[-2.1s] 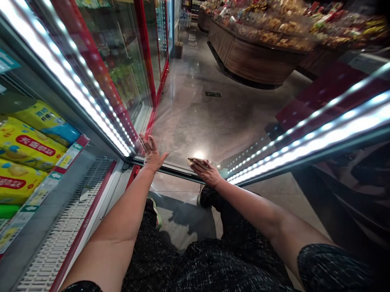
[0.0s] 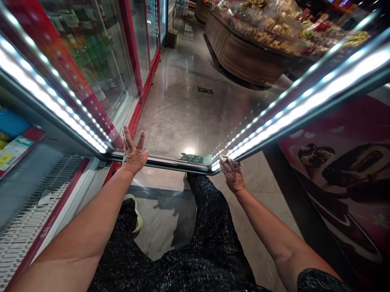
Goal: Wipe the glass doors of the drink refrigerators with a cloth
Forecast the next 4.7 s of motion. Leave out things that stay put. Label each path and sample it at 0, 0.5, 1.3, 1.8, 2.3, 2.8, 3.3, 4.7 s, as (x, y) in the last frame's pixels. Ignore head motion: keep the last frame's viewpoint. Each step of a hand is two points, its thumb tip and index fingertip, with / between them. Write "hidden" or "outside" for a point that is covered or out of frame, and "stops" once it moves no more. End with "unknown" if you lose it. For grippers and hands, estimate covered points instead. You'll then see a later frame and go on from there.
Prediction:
small folded beige cloth: (224, 159) (220, 166) (207, 166) (196, 163) (186, 162) (174, 162) (161, 158) (132, 153)
left hand: (147, 151)/(145, 131) (146, 152)/(147, 133) (146, 152)/(148, 132) (145, 153)/(148, 133) (142, 153)/(139, 131) (135, 154)/(131, 132) (131, 151)/(126, 129) (107, 151)/(106, 134)
right hand: (228, 171)/(220, 161) (221, 175)/(213, 168) (207, 170)/(201, 168) (197, 170)/(190, 168) (190, 170)/(183, 170) (178, 169)/(172, 169) (165, 167)/(161, 167) (135, 162)/(134, 162)

